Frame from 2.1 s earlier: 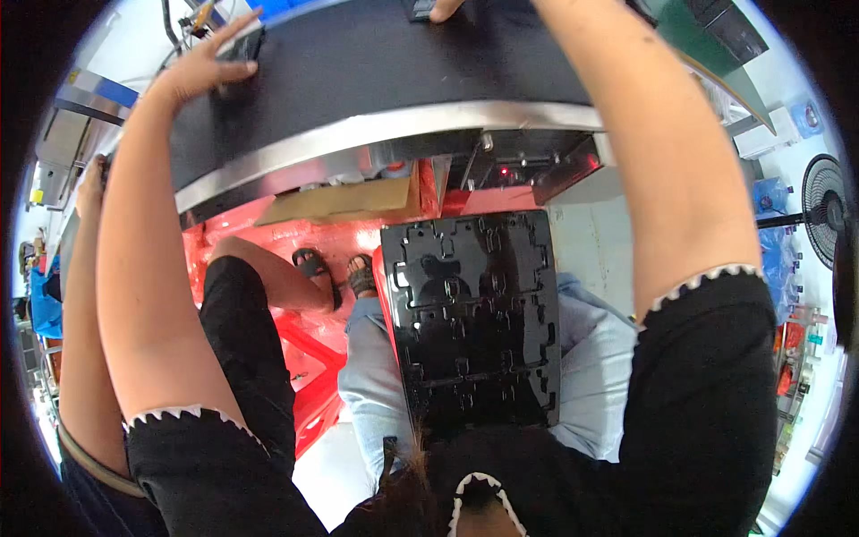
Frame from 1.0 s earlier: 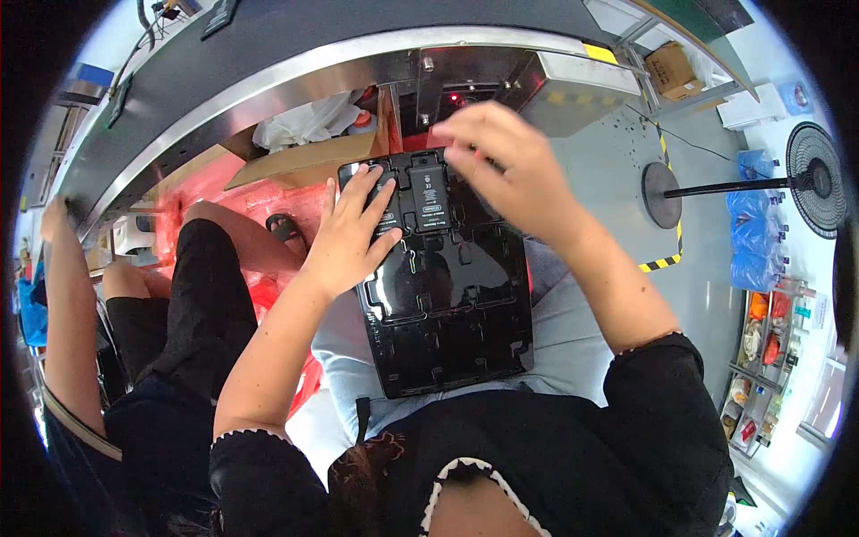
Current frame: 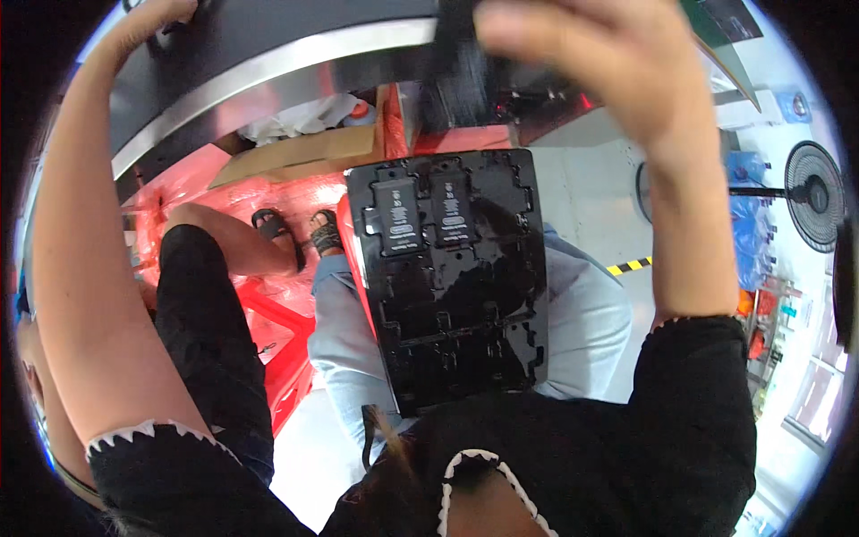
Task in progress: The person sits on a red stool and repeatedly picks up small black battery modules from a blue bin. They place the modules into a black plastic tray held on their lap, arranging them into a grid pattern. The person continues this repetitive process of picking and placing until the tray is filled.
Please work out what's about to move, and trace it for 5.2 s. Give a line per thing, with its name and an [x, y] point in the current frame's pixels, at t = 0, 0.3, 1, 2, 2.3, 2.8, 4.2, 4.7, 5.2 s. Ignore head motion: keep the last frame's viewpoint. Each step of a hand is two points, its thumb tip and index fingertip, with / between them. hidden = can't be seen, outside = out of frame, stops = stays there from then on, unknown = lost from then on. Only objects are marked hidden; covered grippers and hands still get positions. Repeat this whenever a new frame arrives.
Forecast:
black battery module: [459, 67] [505, 202] stops
black battery module: [174, 20] outside [411, 302] stops
black battery module: hidden hidden [146, 30] outside outside [518, 272] [515, 292] stops
black battery module: hidden hidden hidden hidden [113, 63] [194, 1] [458, 286] [474, 300] [474, 300]
black battery module: hidden hidden hidden hidden hidden hidden outside outside [581, 228]
black battery module: hidden hidden hidden hidden hidden hidden [130, 21] [130, 21] [267, 18]
left hand: [218, 3]/outside outside [410, 335]/[419, 271] unknown
right hand: [505, 39]/[483, 6] [506, 190]/[498, 161] [498, 217]/[495, 177] outside outside [528, 252]/[521, 229] [604, 148]/[592, 133] outside [555, 250]/[561, 126]

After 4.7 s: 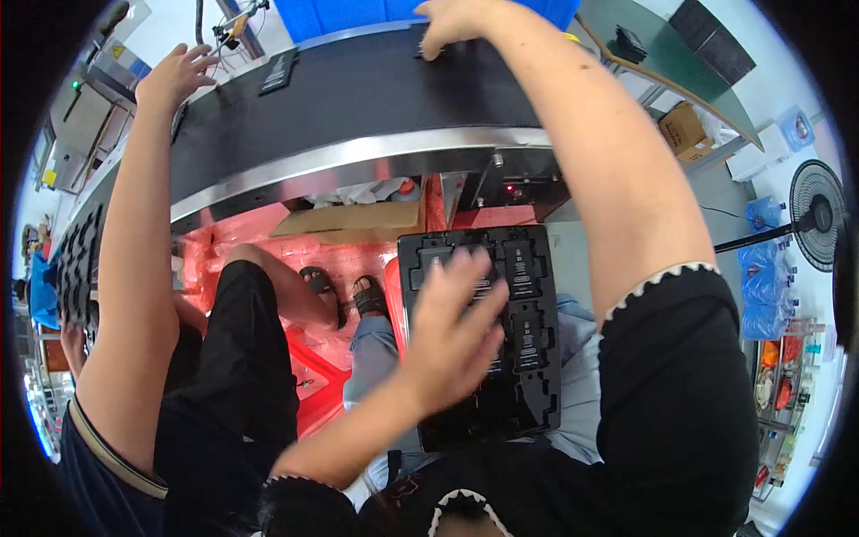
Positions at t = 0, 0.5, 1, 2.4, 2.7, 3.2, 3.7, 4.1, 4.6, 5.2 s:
black battery module: [429, 43] [550, 268] [493, 412] [494, 412] [494, 412] [494, 412] [494, 412] [494, 412] [494, 412] hidden
black battery module: [278, 72] [325, 97] [416, 154] [451, 423] [449, 417] [449, 417] hidden hidden hidden hidden
black battery module: hidden hidden hidden hidden hidden hidden [506, 370] [531, 325] [524, 391] [521, 389]
black plastic tray: [78, 266] hidden hidden [206, 194] [297, 255] [369, 335] [424, 368] [432, 369] [383, 354] [395, 358]
left hand: [486, 325]/[497, 280] [351, 66]/[340, 28] [460, 237]/[445, 145] [455, 407]/[450, 378] [302, 342]/[320, 302] [297, 405]/[325, 376] [362, 392]/[361, 375] [364, 392]/[366, 380] [323, 405]/[341, 398] [329, 407]/[340, 394]
right hand: [432, 56]/[430, 24] [548, 296]/[537, 201] [490, 424]/[475, 386] [281, 171]/[299, 199] [363, 327]/[360, 323] [571, 375]/[550, 364] [541, 330]/[517, 292] [544, 304]/[538, 293] [522, 373]/[530, 365] [516, 379]/[518, 354]

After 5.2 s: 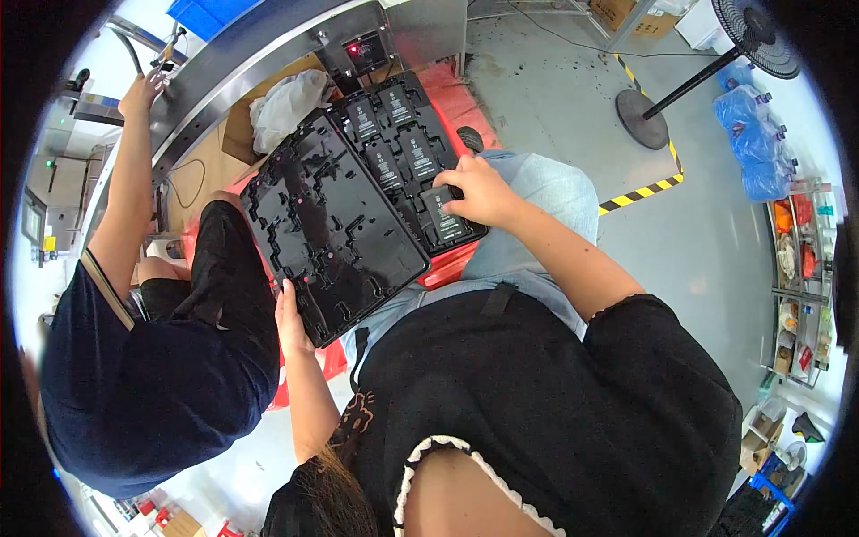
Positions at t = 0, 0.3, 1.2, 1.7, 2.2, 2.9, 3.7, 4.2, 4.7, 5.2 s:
black plastic tray: [333, 226] [350, 221] [388, 173] [388, 171] [390, 169] [391, 171] [395, 183] [393, 182] stops
left hand: [285, 282]/[298, 274] [294, 274]/[308, 268] [340, 220]/[333, 208] [371, 216]/[357, 201] [371, 213]/[358, 201] [361, 221]/[348, 214] [370, 240]/[346, 234] [429, 287]/[410, 226] [420, 283]/[409, 225] [411, 282]/[400, 224]
right hand: [443, 212]/[436, 188] [435, 193]/[437, 180] [438, 183]/[448, 138] [433, 185]/[434, 160] [438, 182]/[439, 161] [438, 187]/[442, 165] [447, 203]/[455, 179] [442, 188]/[449, 173] [484, 169]/[470, 178] [462, 203]/[452, 206]

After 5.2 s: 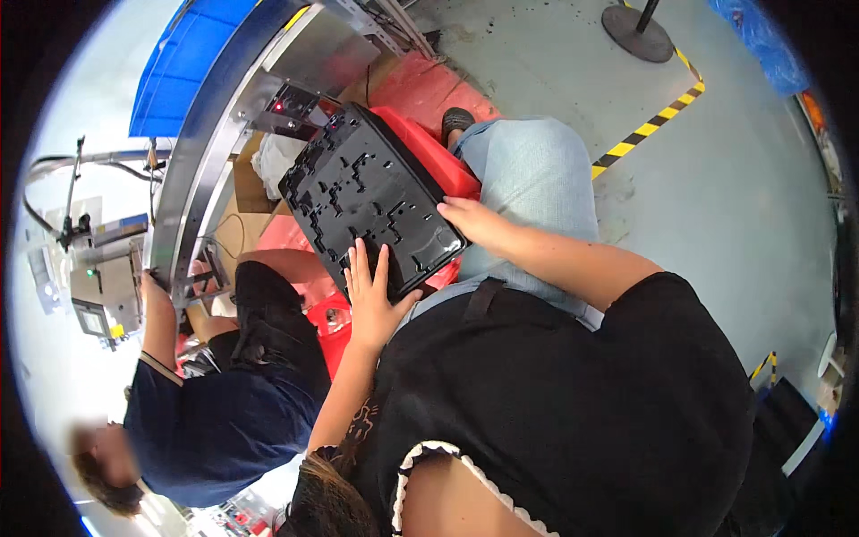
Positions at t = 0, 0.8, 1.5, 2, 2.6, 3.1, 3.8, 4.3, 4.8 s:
black battery module: hidden hidden hidden [167, 195] [167, 195] [201, 116] [247, 178] [311, 168] [303, 169]
black battery module: hidden hidden hidden [151, 252] [151, 252] [173, 175] [177, 161] [303, 193] [309, 186]
left hand: [414, 293]/[382, 245] [291, 276]/[312, 283] [315, 276]/[342, 285] [355, 241]/[379, 245] [163, 226]/[155, 219] [174, 185]/[168, 172] [188, 158]/[165, 155] [318, 205]/[287, 167] [326, 191]/[306, 167]
right hand: [437, 204]/[437, 205] [440, 199]/[427, 212] [453, 186]/[442, 199] [481, 141]/[481, 150] [187, 146]/[169, 131] [202, 118]/[182, 108] [285, 175]/[237, 169] [354, 171]/[316, 149] [343, 139]/[320, 139]

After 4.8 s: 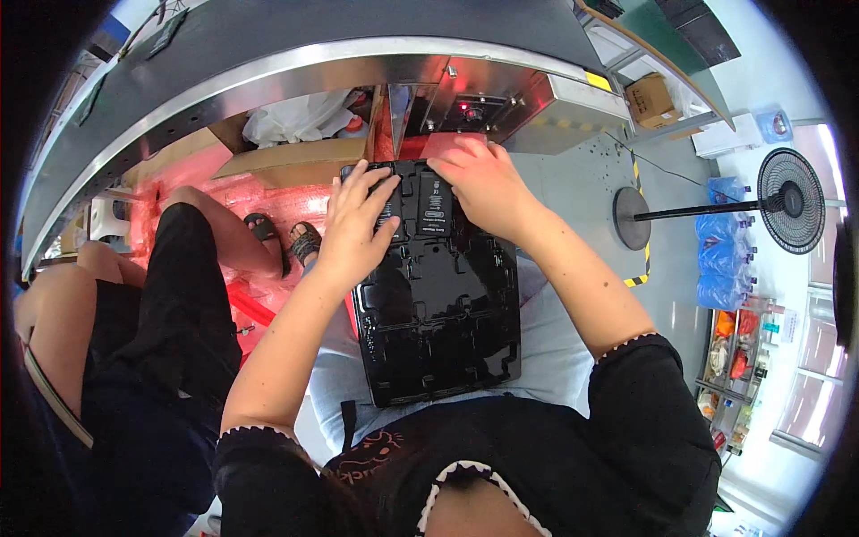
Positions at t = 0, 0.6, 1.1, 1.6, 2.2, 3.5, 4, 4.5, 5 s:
black battery module: hidden hidden outside [510, 99] [477, 201] stops
black battery module: [166, 35] [166, 35] [166, 35] [253, 149] [377, 285] [389, 287] stops
black battery module: [91, 99] [91, 99] [91, 99] [91, 99] [91, 99] [497, 240] [480, 277] stops
black battery module: hidden hidden [99, 72] [99, 72] [99, 72] hidden [428, 284] [438, 284] [438, 281]
left hand: [393, 223]/[396, 179] [445, 215]/[427, 168] [426, 152]/[426, 115] outside [381, 322]/[398, 251] unknown
right hand: [459, 188]/[434, 163] [468, 164]/[456, 140] outside [548, 89]/[528, 63] [486, 176]/[479, 158] [512, 220]/[495, 198] [485, 259]/[481, 242] [528, 102]/[536, 76] outside

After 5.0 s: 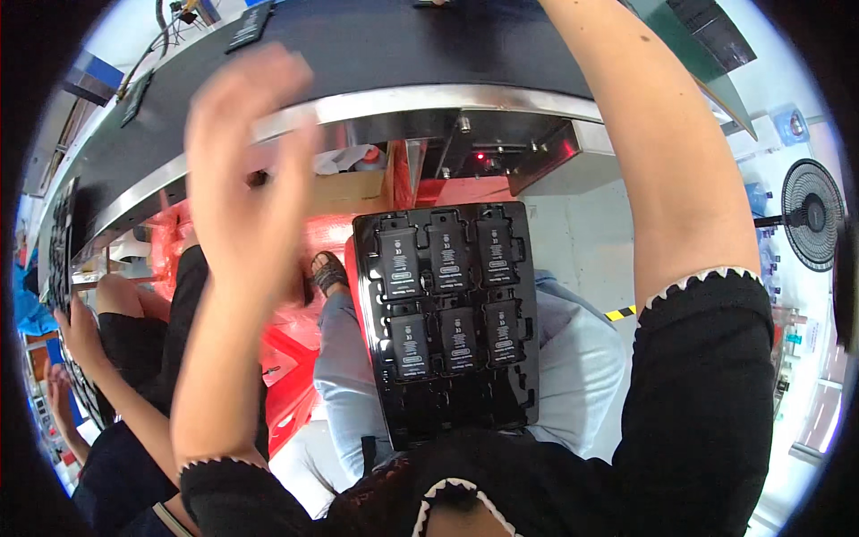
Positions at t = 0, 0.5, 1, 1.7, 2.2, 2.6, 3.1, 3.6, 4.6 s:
black plastic tray: [59, 248] [59, 248] [59, 248] [59, 248] [59, 248] [241, 160] [391, 312] [363, 342] [468, 350]
black battery module: [432, 4] [449, 205] [458, 408] [463, 406] [463, 406] [463, 406] [463, 406] [463, 406] hidden
black battery module: [250, 27] hidden hidden [415, 410] [420, 416] [420, 416] [420, 416] hidden hidden
black battery module: [136, 98] hidden hidden hidden hidden [530, 320] [511, 402] [513, 407] hidden

